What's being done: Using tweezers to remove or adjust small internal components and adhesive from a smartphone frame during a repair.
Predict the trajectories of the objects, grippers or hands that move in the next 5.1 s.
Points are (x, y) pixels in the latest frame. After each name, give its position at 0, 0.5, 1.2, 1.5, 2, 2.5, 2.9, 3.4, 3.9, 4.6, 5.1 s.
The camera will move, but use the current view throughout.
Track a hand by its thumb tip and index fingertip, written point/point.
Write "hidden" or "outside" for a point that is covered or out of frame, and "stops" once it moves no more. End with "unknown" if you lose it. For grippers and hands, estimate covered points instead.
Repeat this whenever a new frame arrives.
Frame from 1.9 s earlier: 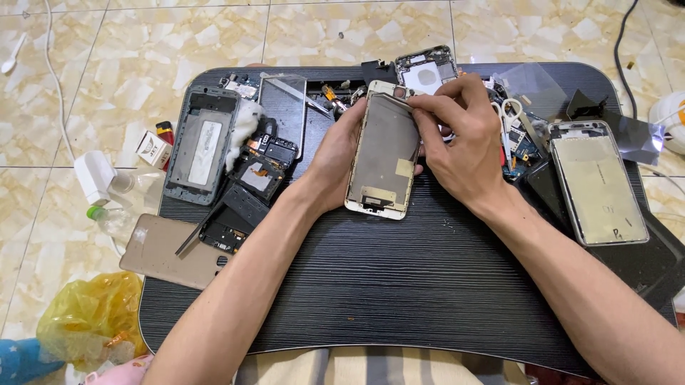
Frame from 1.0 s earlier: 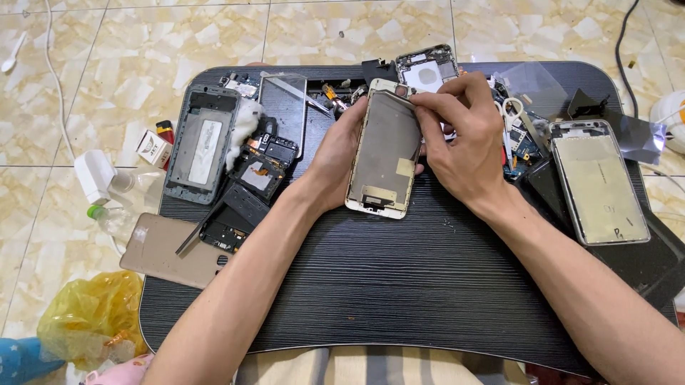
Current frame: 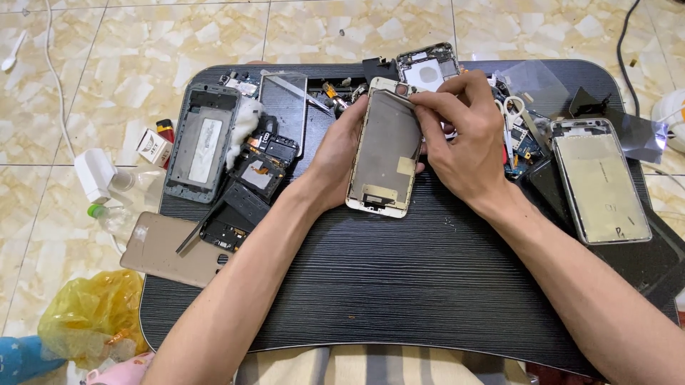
curved metal tweezers: (406, 99) (404, 100) (404, 102) (398, 108) (393, 113) (389, 117) (393, 113) (392, 114) (391, 118) stops
left hand: (366, 97)/(410, 102) (369, 95)/(408, 95) (359, 101)/(405, 97) (354, 97)/(396, 99) (354, 94)/(397, 98) (354, 95)/(395, 99) (353, 97)/(396, 98) (353, 99)/(396, 102) (352, 101)/(395, 102) (352, 103)/(389, 102) (353, 103)/(388, 98)
right hand: (419, 107)/(414, 98) (415, 109)/(409, 103) (415, 113)/(409, 100) (412, 114)/(406, 106) (406, 117)/(401, 110) (402, 122)/(394, 114) (407, 118)/(399, 110) (407, 119)/(399, 111) (405, 121)/(400, 117) stops

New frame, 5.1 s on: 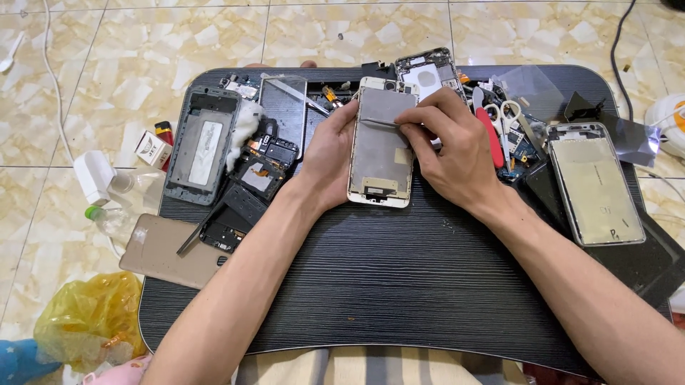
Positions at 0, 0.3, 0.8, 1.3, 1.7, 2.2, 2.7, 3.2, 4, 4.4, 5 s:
right hand: (403, 121)/(398, 121) (405, 117)/(397, 118) (406, 123)/(400, 115) (410, 121)/(402, 116) (412, 119)/(402, 116) (412, 117)/(402, 117) stops

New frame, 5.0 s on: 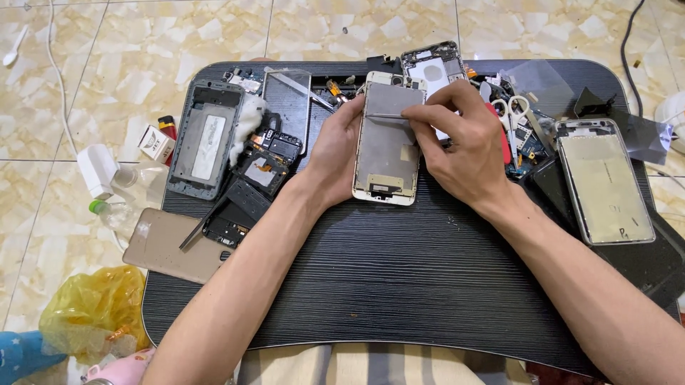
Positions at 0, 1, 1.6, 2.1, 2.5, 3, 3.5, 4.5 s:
white-framed smartphone display assembly: (389, 138) (389, 139) (389, 140) (391, 148) (390, 146) (395, 144) (392, 141) (359, 110)
curved metal tweezers: (399, 115) (399, 115) (400, 119) (419, 102) (427, 95) (435, 87) (450, 77) (417, 108)
left hand: (360, 99)/(396, 95) (361, 99)/(399, 99) (359, 101)/(397, 100) (381, 96)/(396, 100) (381, 93)/(387, 110) (369, 86)/(401, 76) (356, 83)/(408, 82) (318, 77)/(372, 72)
right hand: (417, 111)/(405, 114) (417, 111)/(405, 114) (416, 115)/(405, 115) (424, 105)/(416, 93) (436, 96)/(425, 90) (440, 92)/(438, 79) (463, 87)/(454, 69) (428, 113)/(427, 108)

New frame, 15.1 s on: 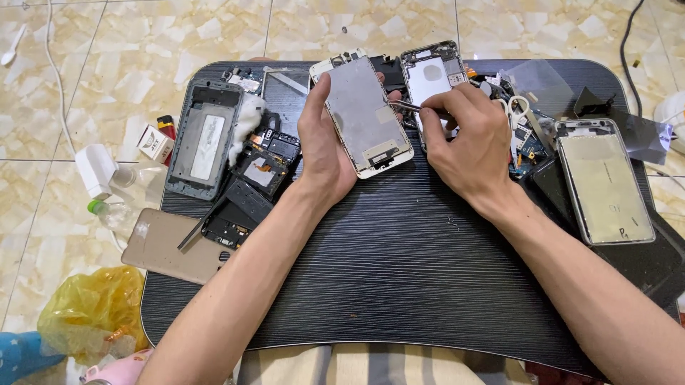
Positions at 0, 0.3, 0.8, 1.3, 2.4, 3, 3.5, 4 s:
white-framed smartphone display assembly: (362, 112) (362, 113) (362, 113) (363, 114) (376, 121) (371, 118) (376, 121) (371, 117)
curved metal tweezers: (416, 108) (415, 108) (419, 101) (430, 94) (426, 99) (431, 92) (423, 100) (430, 95)
left hand: (323, 78)/(377, 72) (323, 78)/(379, 74) (323, 76)/(380, 74) (322, 76)/(377, 74) (342, 86)/(391, 82) (330, 82)/(390, 83) (342, 83)/(395, 86) (329, 83)/(388, 79)
right hand: (428, 110)/(426, 111) (426, 111)/(425, 112) (429, 105)/(429, 108) (443, 99)/(442, 101) (430, 104)/(431, 102) (440, 100)/(438, 95) (425, 105)/(425, 103) (433, 100)/(436, 93)

